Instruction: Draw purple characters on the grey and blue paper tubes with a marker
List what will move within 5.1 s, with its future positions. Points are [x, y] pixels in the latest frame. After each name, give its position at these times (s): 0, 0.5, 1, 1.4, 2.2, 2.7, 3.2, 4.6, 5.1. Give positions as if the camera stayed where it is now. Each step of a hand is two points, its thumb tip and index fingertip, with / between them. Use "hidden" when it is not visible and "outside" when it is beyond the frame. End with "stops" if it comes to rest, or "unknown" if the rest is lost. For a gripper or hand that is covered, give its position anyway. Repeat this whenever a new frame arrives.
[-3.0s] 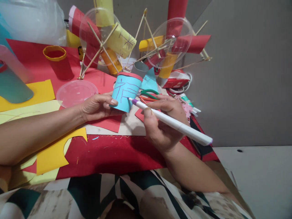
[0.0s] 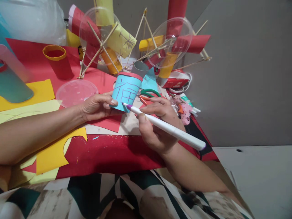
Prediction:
small blue paper tube with red rim: [126, 92] [125, 89] [124, 88] [124, 88] [133, 91] [137, 88] [137, 86] [134, 89] [136, 93]
white marker with purple tip: [164, 126] [174, 123] [177, 120] [189, 122] [175, 94] [189, 91] [180, 91] [181, 99] [185, 94]
left hand: [115, 105]/[122, 96] [115, 102]/[123, 94] [113, 101]/[124, 94] [112, 100]/[125, 93] [115, 99]/[125, 97] [121, 97]/[124, 97] [118, 92]/[125, 94] [125, 114]/[119, 90] [127, 114]/[125, 102]
right hand: [139, 114]/[137, 116] [146, 111]/[146, 112] [148, 109]/[147, 111] [160, 109]/[154, 106] [154, 88]/[158, 79] [171, 84]/[176, 72] [158, 87]/[165, 76] [158, 95]/[170, 81] [163, 90]/[171, 74]

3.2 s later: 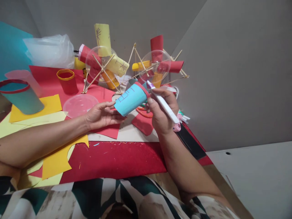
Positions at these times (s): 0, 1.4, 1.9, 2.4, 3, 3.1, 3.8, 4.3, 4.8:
small blue paper tube with red rim: [131, 99] [129, 102] [131, 104] [132, 104] [128, 110] [127, 111] [125, 105] [125, 107] [126, 107]
white marker with purple tip: [163, 103] [164, 109] [165, 105] [162, 107] [154, 114] [153, 115] [169, 131] [160, 123] [157, 121]
left hand: [117, 104]/[123, 105] [123, 121]/[117, 103] [125, 121]/[122, 112] [123, 120]/[129, 115] [127, 126]/[126, 106] [128, 129]/[128, 106] [126, 119]/[126, 110] [128, 120]/[125, 113] [129, 121]/[123, 117]
right hand: [147, 100]/[152, 92] [148, 105]/[154, 96] [150, 102]/[154, 91] [143, 103]/[147, 96] [136, 110]/[139, 103] [135, 111]/[139, 103] [146, 119]/[145, 110] [141, 113]/[141, 111] [140, 113]/[139, 110]

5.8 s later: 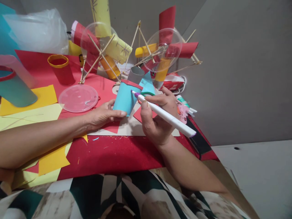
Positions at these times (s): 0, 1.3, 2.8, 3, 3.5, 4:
white marker with purple tip: [164, 114] [157, 116] [158, 116] [156, 118] [161, 120] [164, 117]
right hand: [143, 103]/[141, 103] [140, 106]/[137, 105] [141, 106]/[138, 106] [139, 107]/[137, 107] [141, 109]/[139, 108] [145, 105]/[143, 106]

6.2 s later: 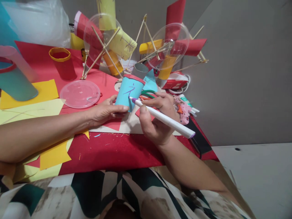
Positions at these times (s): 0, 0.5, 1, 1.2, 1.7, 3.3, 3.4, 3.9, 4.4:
small blue paper tube with red rim: hidden hidden hidden [128, 92] [130, 91] [133, 96] stops
white marker with purple tip: [162, 117] [162, 119] [166, 119] [180, 114] [183, 103] [183, 107] [184, 114] [169, 113] [166, 110]
right hand: [142, 106]/[140, 108] [141, 109]/[138, 113] [144, 108]/[142, 111] [157, 104]/[155, 100] [169, 96]/[165, 89] [160, 102]/[168, 87] [160, 106]/[167, 97] [151, 103]/[151, 103] [148, 101]/[149, 102]

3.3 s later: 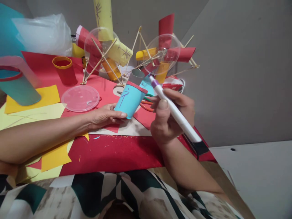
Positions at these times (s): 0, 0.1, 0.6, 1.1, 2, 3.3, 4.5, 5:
white marker with purple tip: [174, 109] [175, 116] [162, 114] [160, 112] [164, 113] [172, 110] [156, 115] [161, 114]
left hand: [130, 116]/[128, 113] [130, 115]/[127, 112] [130, 114]/[126, 112] [130, 114]/[125, 112] [129, 114]/[127, 110] [126, 110]/[124, 110] [126, 111]/[116, 114] [126, 110]/[116, 113]
right hand: [154, 105]/[160, 91] [154, 108]/[160, 100] [145, 106]/[145, 106] [143, 104]/[144, 105] [147, 104]/[147, 105] [155, 102]/[154, 102] [142, 107]/[142, 108] [145, 106]/[146, 108]

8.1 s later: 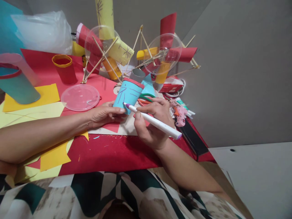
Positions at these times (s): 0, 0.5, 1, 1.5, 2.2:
white marker with purple tip: [153, 120] [153, 117] [153, 116] [155, 116] [159, 115]
right hand: [137, 112]/[136, 114] [139, 109]/[137, 108] [139, 107]/[138, 108] [141, 108]/[139, 108] [144, 106]/[142, 107]

